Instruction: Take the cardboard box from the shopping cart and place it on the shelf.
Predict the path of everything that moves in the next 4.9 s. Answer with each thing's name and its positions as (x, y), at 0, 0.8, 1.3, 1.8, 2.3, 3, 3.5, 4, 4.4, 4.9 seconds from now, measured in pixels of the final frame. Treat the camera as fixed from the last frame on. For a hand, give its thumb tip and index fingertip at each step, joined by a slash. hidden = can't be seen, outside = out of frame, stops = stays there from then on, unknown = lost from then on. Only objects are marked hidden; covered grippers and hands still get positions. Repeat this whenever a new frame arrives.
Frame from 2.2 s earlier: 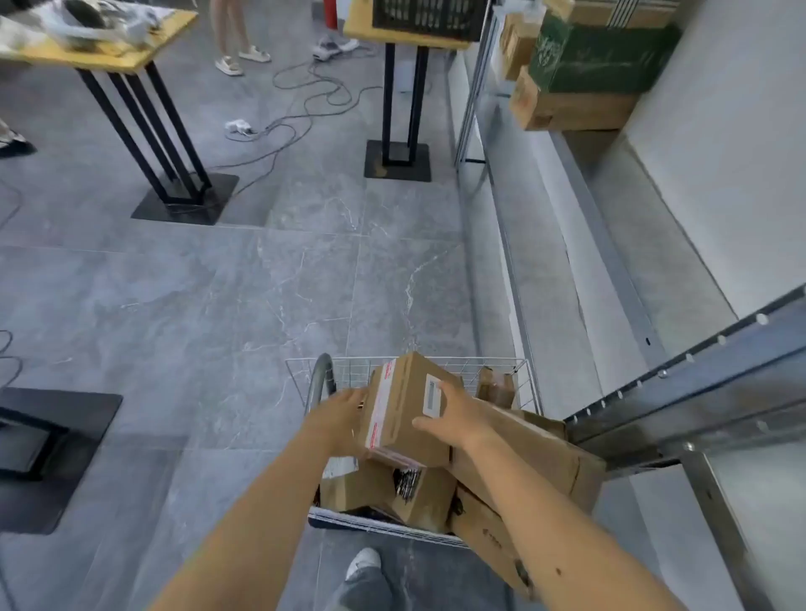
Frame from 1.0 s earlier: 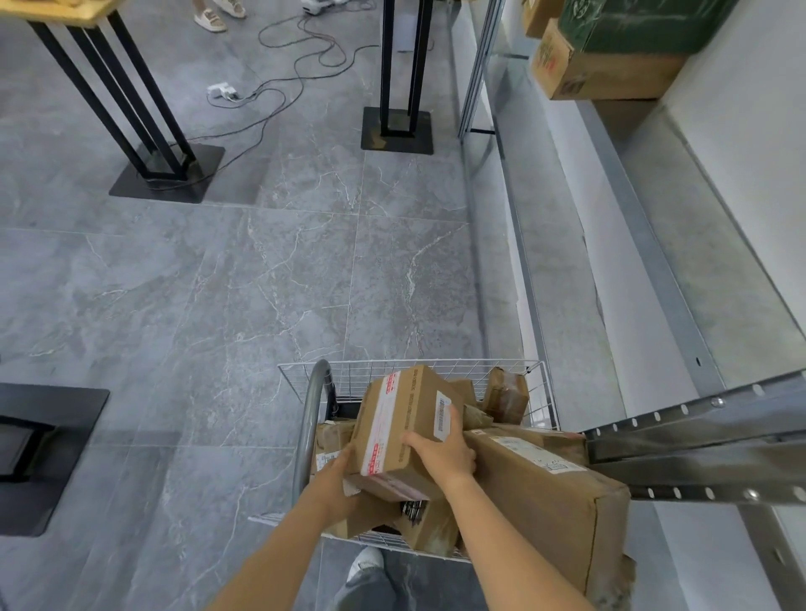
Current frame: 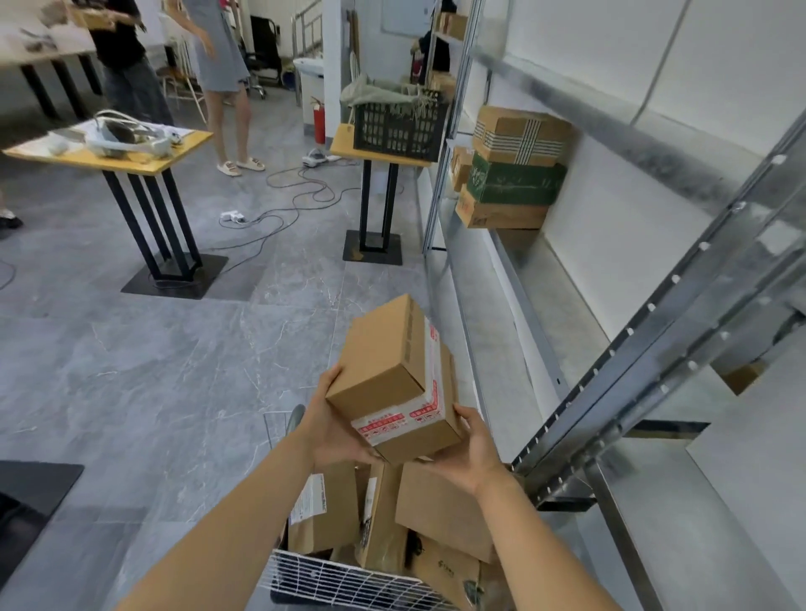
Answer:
cardboard box with red and white tape: (397, 380) (442, 418) (514, 452) (590, 506) outside hidden hidden hidden hidden hidden
left hand: (347, 367)/(393, 394) (410, 401)/(421, 404) (527, 507)/(461, 386) (571, 564)/(518, 389) outside unknown
right hand: (445, 404)/(420, 403) (468, 439)/(459, 417) (564, 524)/(518, 471) (670, 581)/(674, 536) outside unknown

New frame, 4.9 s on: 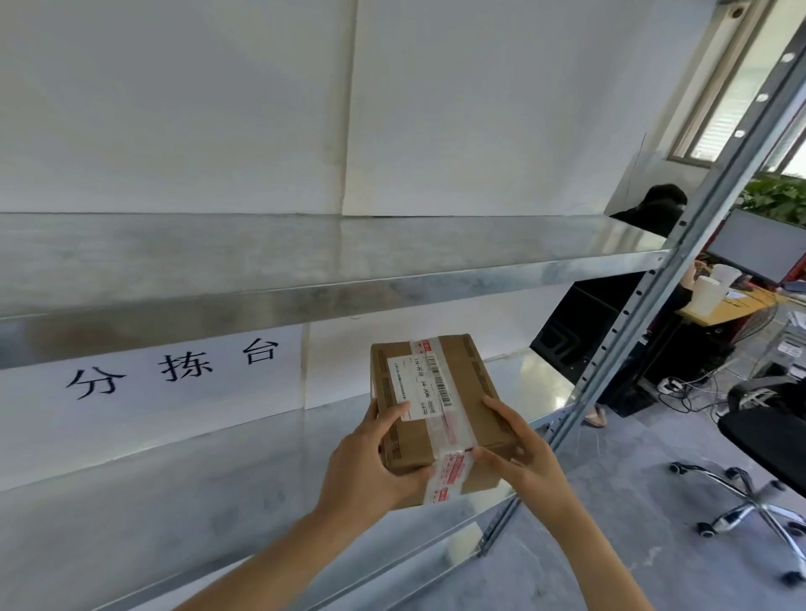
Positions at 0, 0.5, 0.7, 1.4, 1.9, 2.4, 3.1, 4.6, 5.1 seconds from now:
cardboard box with red and white tape: (437, 416) (507, 383) (541, 369) (589, 377) (565, 382) (552, 376) (541, 375) hidden hidden
left hand: (440, 469)/(412, 395) (508, 426)/(484, 368) (546, 408)/(525, 358) (594, 412)/(573, 365) (572, 413)/(549, 381) (563, 405)/(538, 376) (487, 434)/(464, 411) outside unknown
right hand: (471, 451)/(481, 402) (539, 426)/(539, 376) (573, 409)/(567, 363) (618, 410)/(610, 372) (595, 407)/(589, 378) (586, 396)/(576, 374) (574, 379)/(564, 369) (303, 562)/(266, 535) outside

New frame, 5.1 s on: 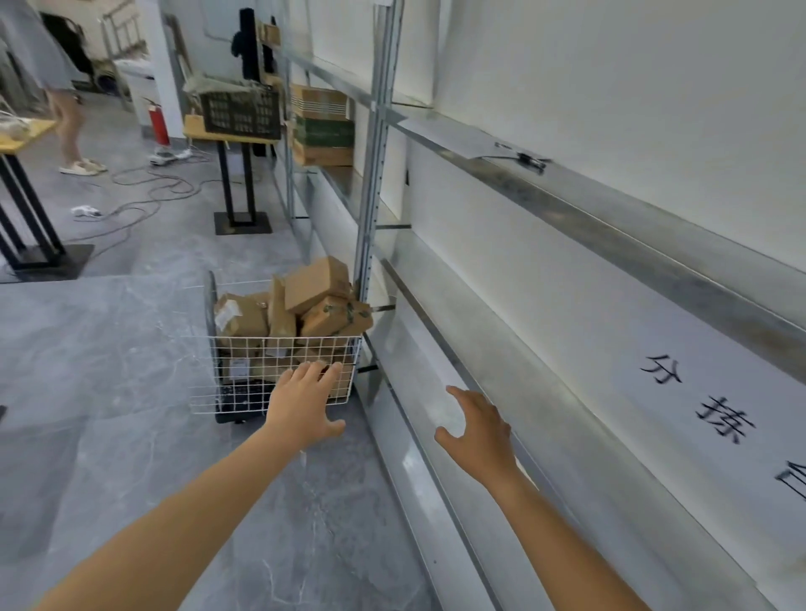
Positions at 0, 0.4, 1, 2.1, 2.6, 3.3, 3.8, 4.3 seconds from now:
long cardboard box with white and yellow label: (316, 282) (316, 282) (316, 282) (316, 282) (315, 282) (319, 296) (315, 248) (310, 217)
left hand: (351, 413)/(340, 353) (299, 368)/(282, 317) (298, 292)/(278, 258) (271, 258)/(260, 235) (279, 267)/(267, 248) (289, 271)/(283, 258) (310, 224)/(303, 221) (298, 191)/(291, 194)
right hand: (436, 423)/(447, 383) (369, 362)/(375, 330) (342, 285)/(342, 265) (306, 251)/(313, 238) (317, 258)/(334, 247) (321, 264)/(347, 261) (310, 228)/(336, 215) (288, 204)/(328, 194)

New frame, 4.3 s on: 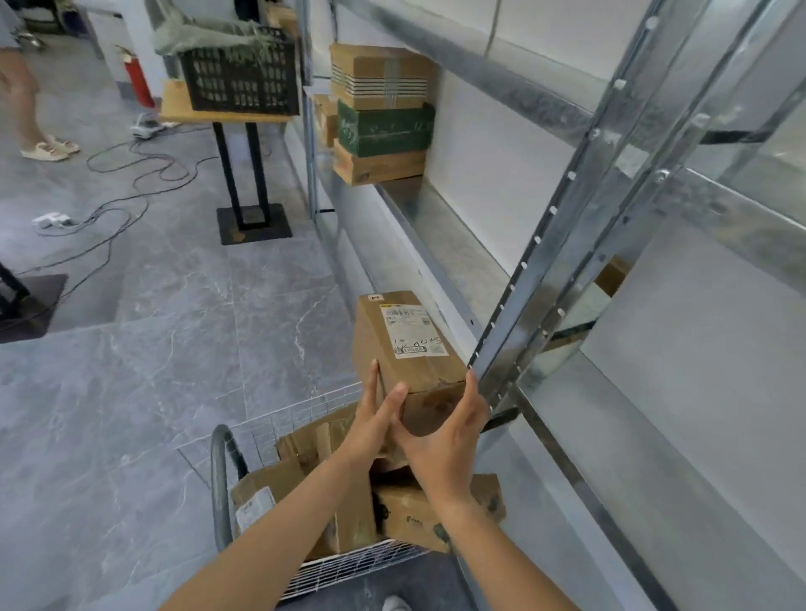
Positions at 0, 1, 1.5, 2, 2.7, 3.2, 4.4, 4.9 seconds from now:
long cardboard box with white and yellow label: (405, 368) (670, 544) outside hidden hidden hidden hidden hidden
left hand: (407, 381)/(376, 353) outside/(642, 519) outside unknown
right hand: (385, 410)/(471, 368) outside unknown

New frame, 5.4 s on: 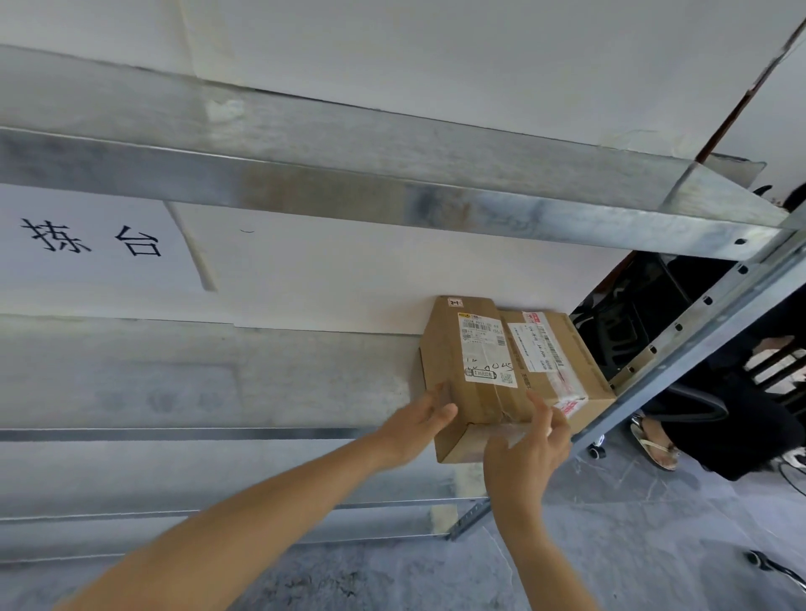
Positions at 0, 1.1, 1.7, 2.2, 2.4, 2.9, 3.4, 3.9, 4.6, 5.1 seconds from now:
left hand: (457, 403)/(447, 376) outside outside unknown
right hand: (504, 445)/(525, 395) outside outside outside outside outside outside outside outside outside

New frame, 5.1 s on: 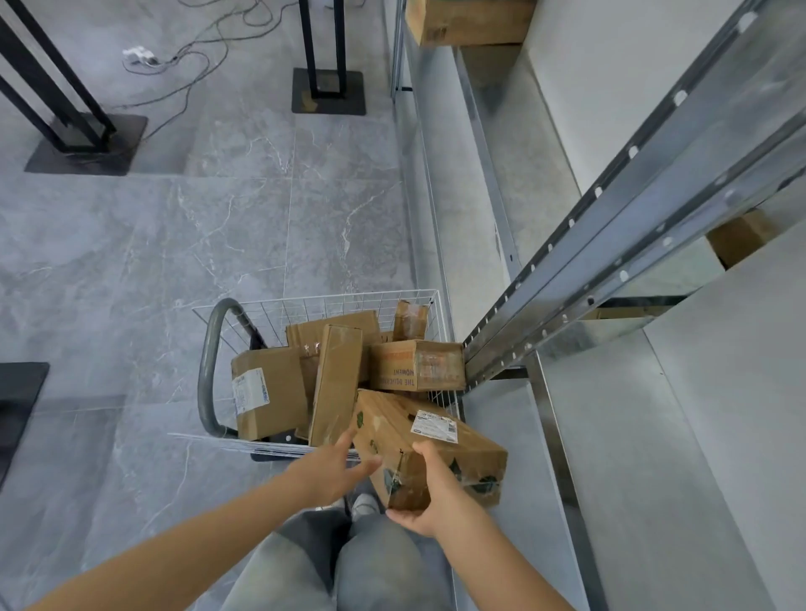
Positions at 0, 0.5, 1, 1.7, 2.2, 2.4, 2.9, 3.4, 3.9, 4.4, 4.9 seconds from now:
flat cardboard box with green print: (428, 450) (401, 366) (365, 271) (437, 378) (492, 598) outside hidden hidden hidden hidden hidden
left hand: (389, 454)/(356, 424) (375, 399)/(335, 373) (292, 326)/(269, 262) (259, 457)/(352, 339) outside outside unknown
right hand: (404, 444)/(413, 474) (371, 409)/(399, 423) (381, 339)/(474, 326) (414, 567)/(476, 514) outside outside unknown

